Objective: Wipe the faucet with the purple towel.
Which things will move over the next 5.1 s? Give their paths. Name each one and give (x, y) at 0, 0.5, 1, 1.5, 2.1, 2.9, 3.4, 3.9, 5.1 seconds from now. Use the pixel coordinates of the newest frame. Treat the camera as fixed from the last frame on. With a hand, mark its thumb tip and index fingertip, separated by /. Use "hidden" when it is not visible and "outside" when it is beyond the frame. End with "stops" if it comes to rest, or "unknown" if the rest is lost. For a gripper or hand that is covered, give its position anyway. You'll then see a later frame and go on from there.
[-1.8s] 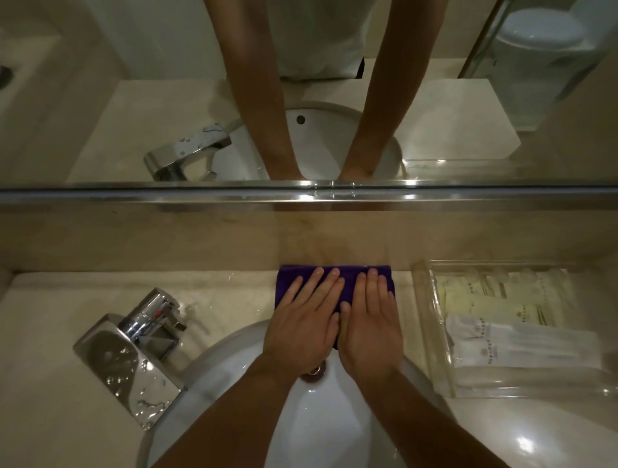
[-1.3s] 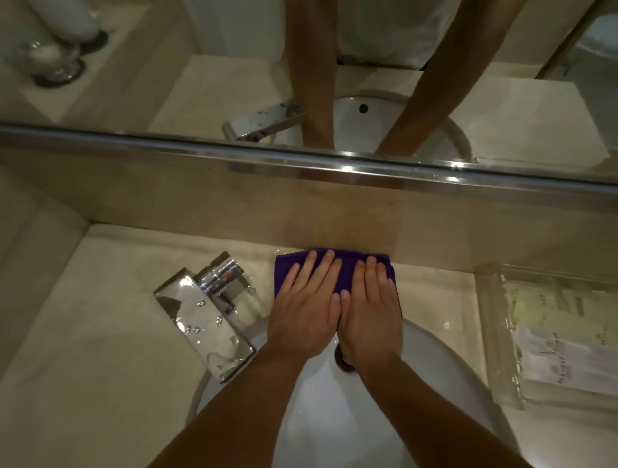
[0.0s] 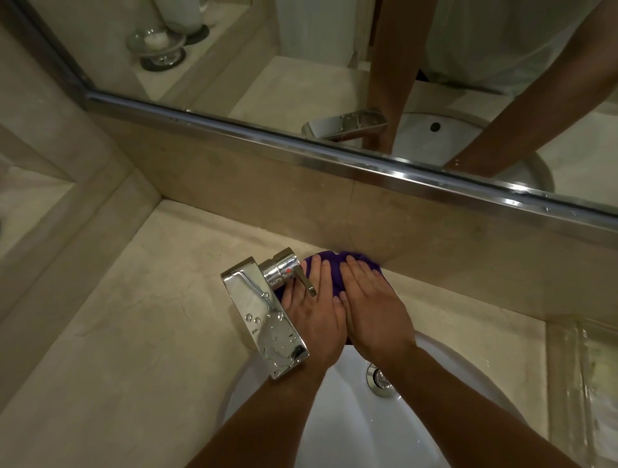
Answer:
purple towel: (333, 285) (343, 288) (355, 297) (353, 292) (391, 304) (468, 339) (459, 343) (432, 376) (281, 346)
left hand: (333, 296)/(321, 267) (343, 295)/(334, 263) (347, 299)/(336, 268) (344, 293)/(336, 264) (384, 307)/(374, 273) (460, 343)/(459, 299) (435, 302)/(398, 280) (386, 371)/(385, 354) (252, 333)/(250, 332)
right hand: (344, 294)/(347, 269) (359, 298)/(359, 271) (370, 304)/(379, 275) (362, 309)/(370, 275) (402, 326)/(411, 293) (474, 361)/(491, 318) (488, 342)/(510, 318) (480, 370)/(463, 347) (321, 308)/(329, 293)

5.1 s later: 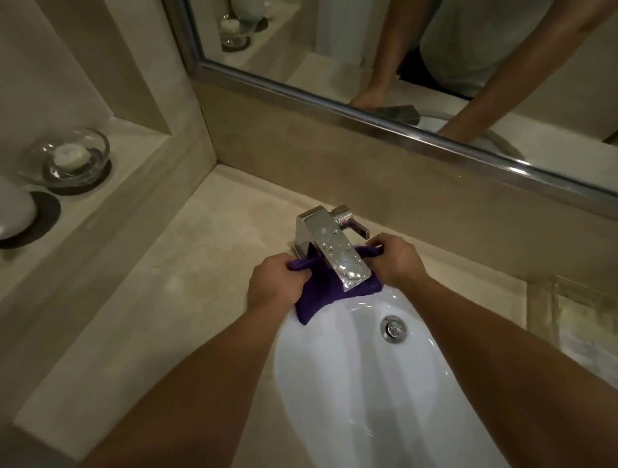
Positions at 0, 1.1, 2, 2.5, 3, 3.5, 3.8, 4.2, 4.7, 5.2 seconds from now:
purple towel: (328, 285) (342, 279) (312, 295) (285, 306) (275, 287) (275, 285) (252, 290) (229, 266) (247, 247) (275, 201)
left hand: (308, 271)/(306, 270) (304, 272)/(293, 270) (276, 287)/(261, 287) (244, 285)/(233, 284) (239, 249)/(233, 247) (242, 247)/(242, 245) (218, 256)/(217, 254) (200, 226)/(195, 196) (228, 260)/(237, 235) (266, 236)/(265, 196)
right hand: (361, 259)/(366, 248) (360, 247)/(366, 243) (358, 272)/(362, 266) (334, 303)/(340, 305) (320, 278)/(337, 280) (323, 262)/(329, 271) (296, 267)/(307, 271) (275, 258)/(296, 248) (232, 277)/(257, 270) (266, 218)/(294, 198)

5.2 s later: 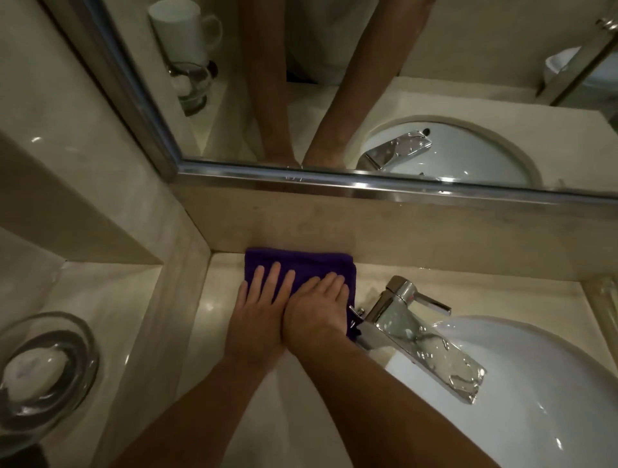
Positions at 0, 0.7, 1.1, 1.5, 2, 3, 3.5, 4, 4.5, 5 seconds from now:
purple towel: (301, 282) (324, 279) (319, 280) (333, 289) (347, 287) (362, 281) (356, 282) (364, 277) (381, 278) (380, 277)
left hand: (304, 326)/(285, 276) (327, 307)/(322, 272) (307, 320)/(319, 279) (304, 309)/(327, 277) (314, 305)/(346, 274) (331, 293)/(352, 279) (303, 303)/(339, 277) (315, 300)/(354, 269) (332, 295)/(368, 269) (343, 302)/(363, 273)
right hand: (302, 308)/(322, 271) (328, 301)/(334, 292) (312, 321)/(315, 298) (354, 274)/(361, 287) (382, 259)/(371, 279) (416, 288)/(388, 281) (397, 308)/(378, 277) (408, 303)/(388, 278) (431, 303)/(417, 291) (415, 313)/(411, 285)

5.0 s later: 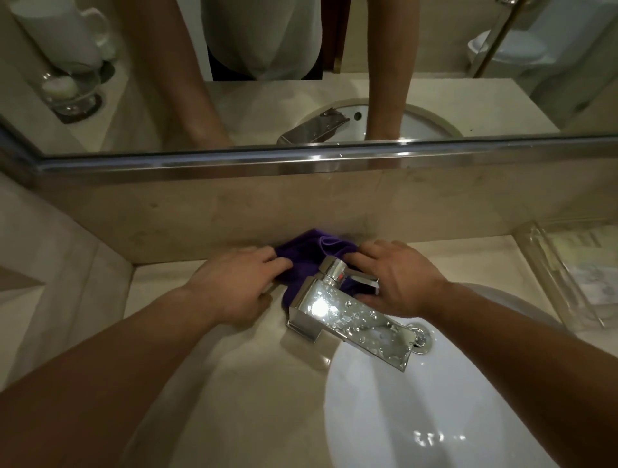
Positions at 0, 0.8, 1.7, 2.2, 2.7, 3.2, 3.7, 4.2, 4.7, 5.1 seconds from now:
purple towel: (314, 261) (332, 252) (420, 260) (395, 265) (369, 266) (358, 266) (355, 322) (336, 417) outside outside
left hand: (277, 293)/(295, 259) (304, 281)/(316, 268) (286, 280)/(312, 260) (294, 291)/(296, 263) (288, 260)/(279, 251) (281, 298)/(267, 279) (267, 396)/(250, 375) outside/(241, 417) outside outside
right hand: (354, 291)/(349, 264) (368, 274)/(351, 257) (448, 294)/(434, 253) (406, 305)/(400, 258) (370, 315)/(364, 260) (362, 332)/(350, 275) (361, 349)/(363, 315) (355, 447)/(324, 396) outside outside

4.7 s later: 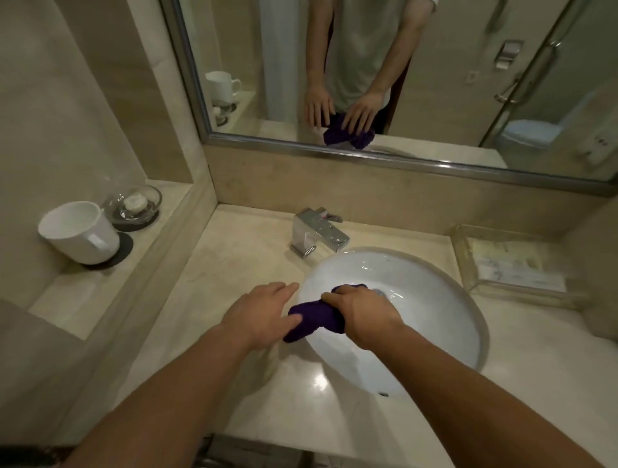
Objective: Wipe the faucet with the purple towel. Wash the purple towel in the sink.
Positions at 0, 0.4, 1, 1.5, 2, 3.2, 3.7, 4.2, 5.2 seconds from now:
purple towel: (321, 316) (362, 309) (385, 284) (361, 267) (344, 253) (350, 276) (382, 277) (382, 277) (374, 291)
left hand: (299, 312)/(295, 277) (325, 315)/(316, 281) (350, 290)/(355, 284) (342, 271)/(340, 267) (315, 269)/(311, 272) (322, 285)/(323, 281) (331, 289)/(330, 291) (324, 296)/(323, 302) (339, 304)/(337, 312)
right hand: (345, 321)/(327, 303) (393, 314)/(370, 296) (398, 288)/(375, 279) (371, 274)/(362, 267) (356, 252)/(353, 246) (370, 264)/(362, 271) (361, 262)/(350, 263) (338, 208)/(342, 216) (364, 286)/(360, 281)

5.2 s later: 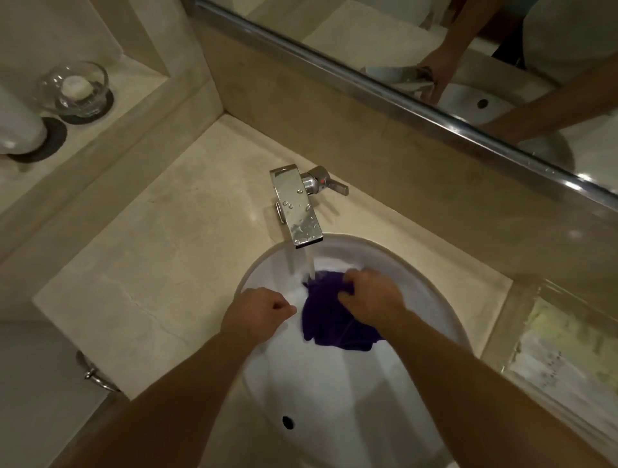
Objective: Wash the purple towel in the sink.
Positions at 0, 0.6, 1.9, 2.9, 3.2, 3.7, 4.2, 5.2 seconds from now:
purple towel: (336, 314) (320, 303) (308, 293) (320, 293) (315, 293) (307, 287) (316, 284) (318, 291)
left hand: (293, 302)/(288, 308) (310, 321)/(296, 290) (307, 301)/(303, 264) (317, 325)/(305, 279) (316, 298)/(309, 277) (318, 308)/(299, 261) (313, 298)/(304, 273) (319, 315)/(308, 263)
right hand: (342, 291)/(345, 281) (309, 273)/(305, 264) (304, 290)/(314, 259) (316, 316)/(315, 265) (310, 312)/(305, 274) (308, 308)/(306, 253) (316, 299)/(314, 271) (317, 321)/(328, 259)

